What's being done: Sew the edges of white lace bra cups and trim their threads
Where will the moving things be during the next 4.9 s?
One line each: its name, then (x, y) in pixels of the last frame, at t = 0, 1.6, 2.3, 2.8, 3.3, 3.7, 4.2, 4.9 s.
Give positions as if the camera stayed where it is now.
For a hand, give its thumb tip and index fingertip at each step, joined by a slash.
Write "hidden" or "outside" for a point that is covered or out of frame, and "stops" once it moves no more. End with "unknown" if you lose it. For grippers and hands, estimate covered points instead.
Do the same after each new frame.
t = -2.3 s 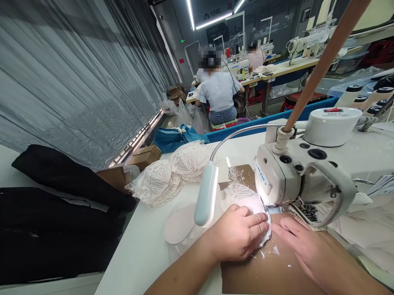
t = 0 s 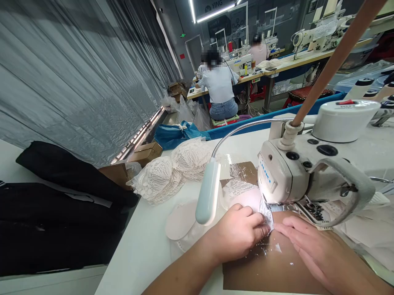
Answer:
white lace bra cup: (250, 202) (244, 195) (238, 188) (230, 186) stops
white lace bra cup: (183, 224) (183, 224) (183, 224) (194, 230) (270, 275) (268, 251) (273, 250) (280, 257)
left hand: (263, 236)/(270, 227) (269, 233)/(273, 224) (257, 213)/(259, 201) (197, 203)/(190, 193) (263, 283)/(265, 245) (258, 228)/(257, 224) (254, 218)/(257, 212) (277, 249)/(272, 220)
right hand: (299, 239)/(272, 228) (298, 230)/(271, 215) (298, 230)/(271, 219) unknown

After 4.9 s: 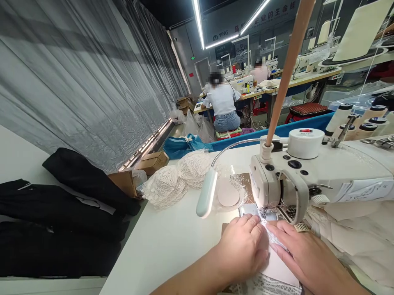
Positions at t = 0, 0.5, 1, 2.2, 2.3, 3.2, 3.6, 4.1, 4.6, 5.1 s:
white lace bra cup: (273, 264) (256, 254) (253, 251) (253, 247) (253, 247) (252, 237) (251, 227) (249, 216) stops
left hand: (269, 255)/(266, 227) (255, 237)/(261, 218) (267, 255)/(263, 235) (261, 242)/(267, 231) (260, 241)/(267, 230) (258, 232)/(265, 221) (257, 227)/(260, 216) (260, 249)/(258, 233) (256, 241)/(264, 229) (262, 243)/(265, 225)
right hand: (277, 239)/(266, 226) (276, 236)/(266, 221) (285, 235)/(270, 223) (287, 237)/(268, 223) (287, 240)/(265, 224) (285, 240)/(265, 226) (288, 238)/(266, 223) (284, 240)/(264, 223) (290, 249)/(264, 239) (292, 241)/(267, 230)

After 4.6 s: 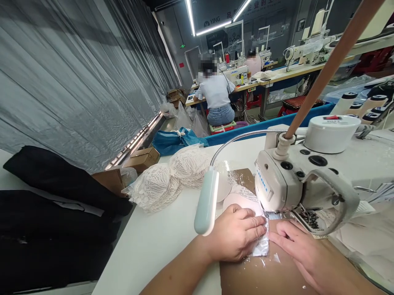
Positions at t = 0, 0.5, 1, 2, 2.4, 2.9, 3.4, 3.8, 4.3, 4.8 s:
white lace bra cup: (249, 213) (250, 214) (247, 209) (245, 208) (244, 206) (240, 199) (239, 202) (254, 233) (249, 223) (244, 215)
left hand: (262, 245)/(269, 231) (268, 248)/(269, 226) (262, 244)/(266, 229) (261, 245)/(270, 235) (261, 241)/(269, 225) (256, 230)/(265, 219) (261, 235)/(256, 217) (272, 250)/(266, 237) (273, 248)/(271, 225) (261, 242)/(268, 226)
right hand: (296, 250)/(268, 240) (299, 242)/(271, 231) (298, 246)/(269, 233) (302, 255)/(271, 241) (303, 256)/(271, 239) (300, 238)/(268, 221) (298, 240)/(273, 224) (299, 250)/(279, 243) (295, 256)/(281, 257) (291, 247)/(270, 232)

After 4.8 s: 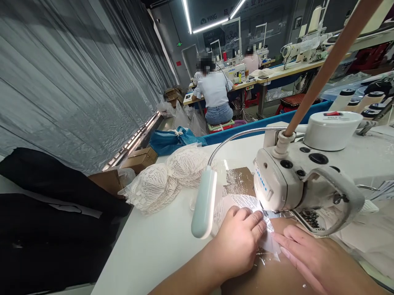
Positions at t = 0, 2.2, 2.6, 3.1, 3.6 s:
white lace bra cup: (244, 215) outside outside outside outside
left hand: (261, 242)/(268, 225) (272, 273)/(269, 265) (274, 275)/(272, 269) (279, 282)/(275, 276) (263, 275)/(258, 271)
right hand: (291, 246)/(269, 231) (287, 251)/(269, 237) (275, 267)/(265, 261) (270, 259)/(266, 256) (275, 261)/(268, 258)

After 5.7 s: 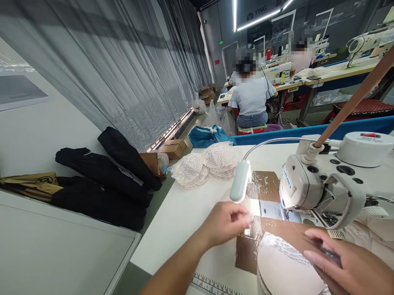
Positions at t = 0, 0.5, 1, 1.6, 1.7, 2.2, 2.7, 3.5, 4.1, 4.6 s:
white lace bra cup: (247, 215) (252, 235) (261, 259) (263, 262) (263, 262) (268, 267) (263, 261) (267, 259) (269, 265) (272, 261)
left hand: (251, 222)/(249, 219) (255, 214)/(254, 213) (272, 247)/(274, 219) (282, 247)/(283, 246) (283, 248)/(283, 246) (278, 264)/(279, 252) (266, 243)/(269, 232) (281, 243)/(279, 241) (286, 249)/(275, 249) (279, 244)/(281, 241)

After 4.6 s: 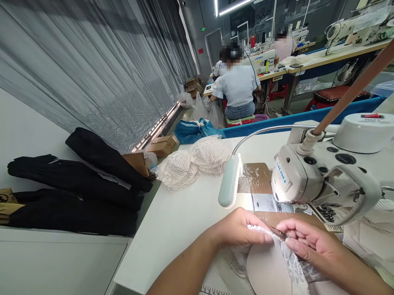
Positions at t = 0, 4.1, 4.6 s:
pale pink cup with loose white lace: hidden outside (269, 278)
left hand: (276, 244)/(277, 238) outside (262, 281)/(244, 228)

